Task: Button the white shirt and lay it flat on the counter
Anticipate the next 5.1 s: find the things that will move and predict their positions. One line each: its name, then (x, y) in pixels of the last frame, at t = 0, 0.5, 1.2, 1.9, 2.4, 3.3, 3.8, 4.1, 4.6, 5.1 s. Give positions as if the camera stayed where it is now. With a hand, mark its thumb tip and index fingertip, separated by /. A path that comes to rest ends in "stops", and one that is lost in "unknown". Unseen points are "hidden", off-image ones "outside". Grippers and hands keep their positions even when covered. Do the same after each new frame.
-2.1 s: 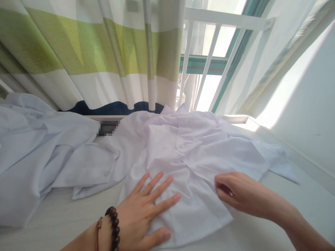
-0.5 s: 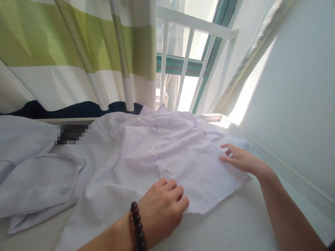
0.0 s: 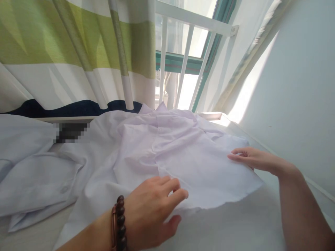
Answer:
white button-up shirt: (165, 160) (165, 158) (166, 160) (166, 161) (165, 163) (164, 162) (163, 165) (162, 166) stops
left hand: (176, 214)/(182, 204) (165, 195)/(171, 193) (172, 224)/(175, 220) (171, 223)/(170, 228) (172, 221)/(202, 208) (147, 213)/(150, 203) (116, 227)/(142, 202) (117, 232)/(134, 222) (142, 176)/(143, 175) (146, 187)/(149, 190)
right hand: (227, 155)/(232, 164) (227, 163)/(234, 167) (227, 158)/(233, 166) (224, 159)/(235, 166) (227, 165)/(240, 169) (174, 217)/(183, 207) (176, 205)/(176, 201) (172, 249)/(172, 216) (175, 192)/(168, 182) (176, 205)/(179, 211)

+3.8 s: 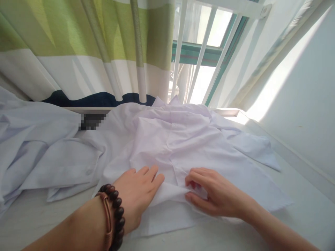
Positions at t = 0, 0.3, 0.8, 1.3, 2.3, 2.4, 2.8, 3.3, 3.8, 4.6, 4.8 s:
left hand: (133, 209)/(156, 190) (135, 213)/(150, 207) (157, 166)/(157, 165) (160, 177)/(162, 180) (165, 165)/(169, 162) (166, 166)/(168, 167) (170, 170)/(174, 157) (175, 172)/(181, 153) (176, 177)/(177, 160) (168, 170)/(170, 153) (150, 202)/(160, 195)
right hand: (190, 198)/(190, 193) (187, 237)/(186, 207) (189, 184)/(182, 174) (189, 197)/(192, 203) (204, 200)/(215, 208) (204, 208)/(212, 214) (199, 221)/(204, 223) (187, 212)/(202, 210) (203, 218)/(211, 225) (195, 169)/(193, 170) (196, 159)/(193, 145)

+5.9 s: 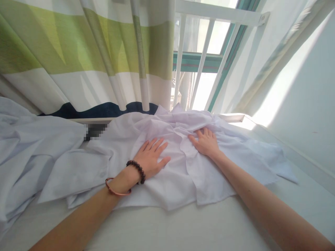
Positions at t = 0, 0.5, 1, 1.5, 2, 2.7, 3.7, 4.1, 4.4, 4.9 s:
white button-up shirt: (183, 153) (181, 145) (182, 150) (181, 149) (178, 152) (179, 150) (178, 148) (178, 150) stops
left hand: (168, 157)/(167, 144) (166, 148)/(166, 137) (147, 197)/(163, 193) (124, 181)/(130, 176) (124, 196)/(128, 191) (114, 188)/(127, 190) (116, 186)/(122, 182) (115, 183)/(121, 187) (115, 189)/(128, 189) (121, 190)/(127, 191)
right hand: (190, 135)/(194, 131) (191, 124)/(196, 123) (198, 155)/(194, 143) (206, 174)/(192, 163) (184, 191)/(179, 186) (203, 178)/(190, 181) (203, 176)/(198, 175) (205, 175)/(200, 168) (203, 173)/(200, 170) (203, 175)/(203, 173)

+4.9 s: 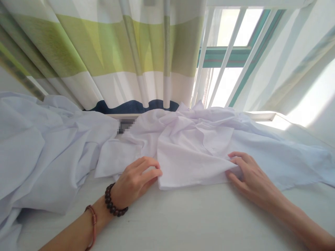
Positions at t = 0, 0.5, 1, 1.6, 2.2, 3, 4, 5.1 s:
left hand: (156, 174)/(161, 176) (153, 169)/(162, 169) (158, 177)/(164, 178) (152, 174)/(157, 175) (157, 178)/(161, 179) (159, 185)/(162, 189) (159, 181)/(160, 183) (152, 192)/(157, 197)
right hand: (230, 170)/(230, 169) (238, 165)/(235, 165) (237, 167)/(224, 153) (240, 170)/(235, 161) (237, 178)/(229, 177) (241, 176)/(234, 175) (248, 183)/(224, 174) (239, 175)/(225, 176)

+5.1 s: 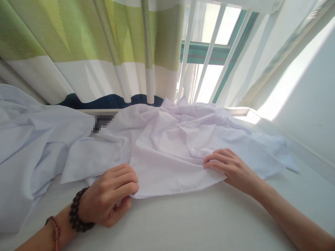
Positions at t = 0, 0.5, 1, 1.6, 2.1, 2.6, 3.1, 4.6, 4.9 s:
white button-up shirt: (186, 144) (185, 145) (186, 145) (186, 145) (186, 146) (187, 146) (187, 145) (187, 156) (187, 157)
left hand: (129, 194)/(135, 199) (132, 199)/(138, 204) (134, 193)/(141, 200) (131, 199)/(135, 205) (132, 208)/(134, 210) (140, 194)/(142, 203) (180, 188)/(194, 176) (183, 193)/(190, 167) (182, 181)/(186, 165)
right hand: (216, 167)/(205, 169) (227, 160)/(202, 152) (219, 170)/(218, 178) (220, 174)/(217, 177) (219, 181)/(216, 180) (214, 172)/(214, 175) (221, 162)/(216, 148) (227, 154)/(223, 146) (222, 159)/(224, 165)

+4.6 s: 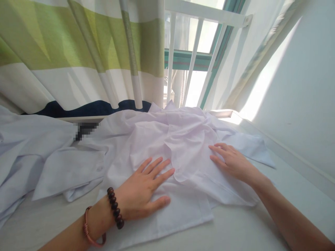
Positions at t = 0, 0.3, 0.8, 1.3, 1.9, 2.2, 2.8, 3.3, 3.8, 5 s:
left hand: (168, 199)/(176, 171) (167, 187)/(172, 169) (166, 186)/(169, 164) (160, 178)/(170, 174) (164, 175)/(169, 158) (160, 171)/(165, 167) (176, 212)/(176, 221) (177, 228)/(183, 215) (182, 206)/(180, 211) (175, 209)/(183, 213)
right hand: (212, 155)/(209, 148) (206, 161)/(209, 167) (203, 178)/(207, 182) (205, 182)/(199, 164) (218, 162)/(234, 175) (209, 204)/(207, 205) (205, 231)/(205, 214) (202, 212)/(204, 215) (206, 223)/(204, 216) (207, 197)/(214, 207)

